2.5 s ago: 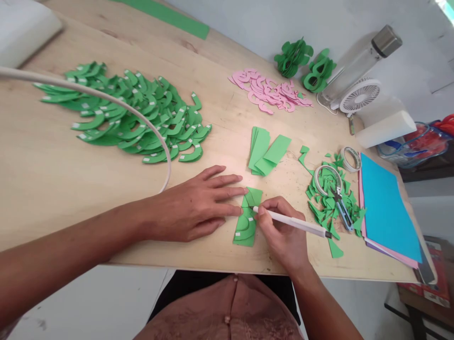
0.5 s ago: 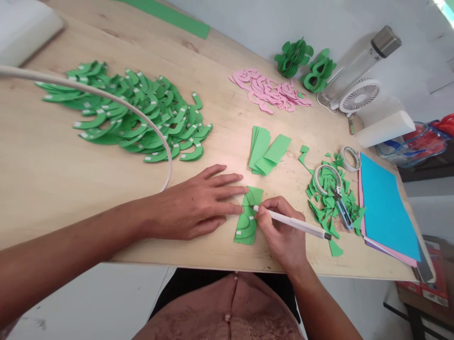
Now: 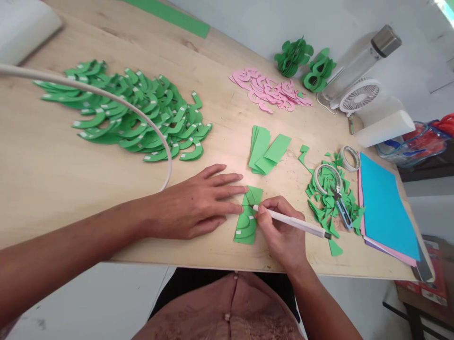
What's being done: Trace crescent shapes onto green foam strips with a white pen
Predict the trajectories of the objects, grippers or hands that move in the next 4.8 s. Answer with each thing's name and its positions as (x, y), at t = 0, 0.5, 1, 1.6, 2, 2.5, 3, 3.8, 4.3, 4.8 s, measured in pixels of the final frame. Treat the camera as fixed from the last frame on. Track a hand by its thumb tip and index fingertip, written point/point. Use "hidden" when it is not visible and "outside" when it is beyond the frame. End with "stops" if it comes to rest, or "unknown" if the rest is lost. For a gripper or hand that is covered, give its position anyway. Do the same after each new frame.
white pen: (292, 222) (290, 223) (288, 224) (279, 279) (268, 281) (267, 280) stops
left hand: (226, 219)/(243, 216) (226, 218)/(243, 217) (226, 219)/(243, 216) (226, 217)/(242, 215) (226, 218)/(242, 216) (225, 222)/(244, 217) (215, 247)/(241, 239) (211, 248)/(237, 238) (218, 251)/(233, 243) (221, 250)/(234, 244)
right hand: (261, 208)/(259, 213) (261, 207)/(258, 214) (260, 208)/(258, 214) (259, 243)/(248, 228) (252, 246)/(245, 234) stops

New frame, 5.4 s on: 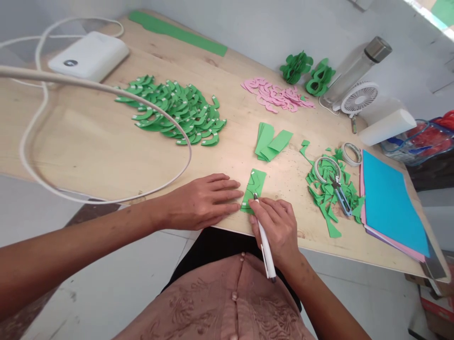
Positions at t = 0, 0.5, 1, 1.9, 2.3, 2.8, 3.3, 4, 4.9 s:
white pen: (265, 239) (264, 240) (264, 240) (263, 240) (263, 241) (264, 241) (264, 240) (264, 240) (290, 228)
left hand: (229, 212)/(240, 210) (232, 204)/(247, 198) (234, 204)/(238, 204) (235, 202)/(248, 203) (231, 205)/(246, 204) (227, 215)/(246, 203) (220, 225)/(245, 210) stops
right hand: (253, 213)/(246, 203) (253, 214)/(246, 203) (254, 213)/(247, 203) (254, 214)/(246, 203) (254, 215)/(247, 204) (254, 214)/(246, 203) (255, 214)/(247, 203) (254, 214)/(247, 203) (266, 205)/(258, 192)

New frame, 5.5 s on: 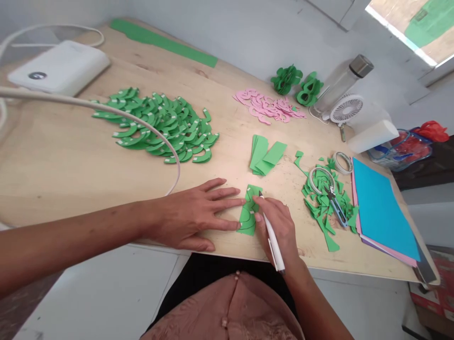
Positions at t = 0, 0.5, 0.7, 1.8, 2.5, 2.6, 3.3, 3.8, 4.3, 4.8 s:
white pen: (272, 234) (264, 236) (264, 236) (272, 235) (268, 234) (267, 234) (266, 234) (267, 241) stops
right hand: (259, 213)/(251, 200) (257, 216)/(247, 200) (257, 215)/(247, 199) (260, 213)/(251, 198) (257, 214)/(250, 200) (257, 214)/(250, 200) (256, 213)/(250, 201) (256, 220)/(249, 208) stops

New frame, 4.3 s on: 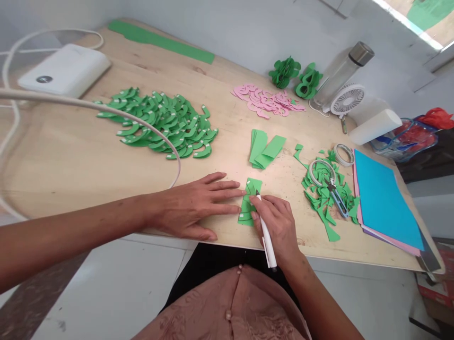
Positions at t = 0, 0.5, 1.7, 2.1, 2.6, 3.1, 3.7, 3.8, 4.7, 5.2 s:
white pen: (266, 231) (266, 232) (266, 233) (266, 232) (286, 223) (283, 216) (276, 241) (272, 241) (264, 238) (264, 239)
right hand: (255, 211)/(248, 200) (255, 210)/(248, 200) (254, 211)/(246, 199) (254, 211)/(247, 200) (263, 210)/(255, 203) (259, 206)/(257, 209) (259, 219)/(249, 209) (258, 220)/(248, 209) (255, 220)/(244, 209) (255, 220)/(244, 209)

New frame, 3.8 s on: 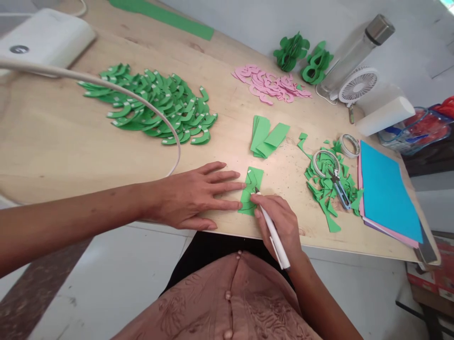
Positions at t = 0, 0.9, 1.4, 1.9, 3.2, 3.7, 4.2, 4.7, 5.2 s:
white pen: (272, 231) (264, 228) (264, 229) (261, 232) stops

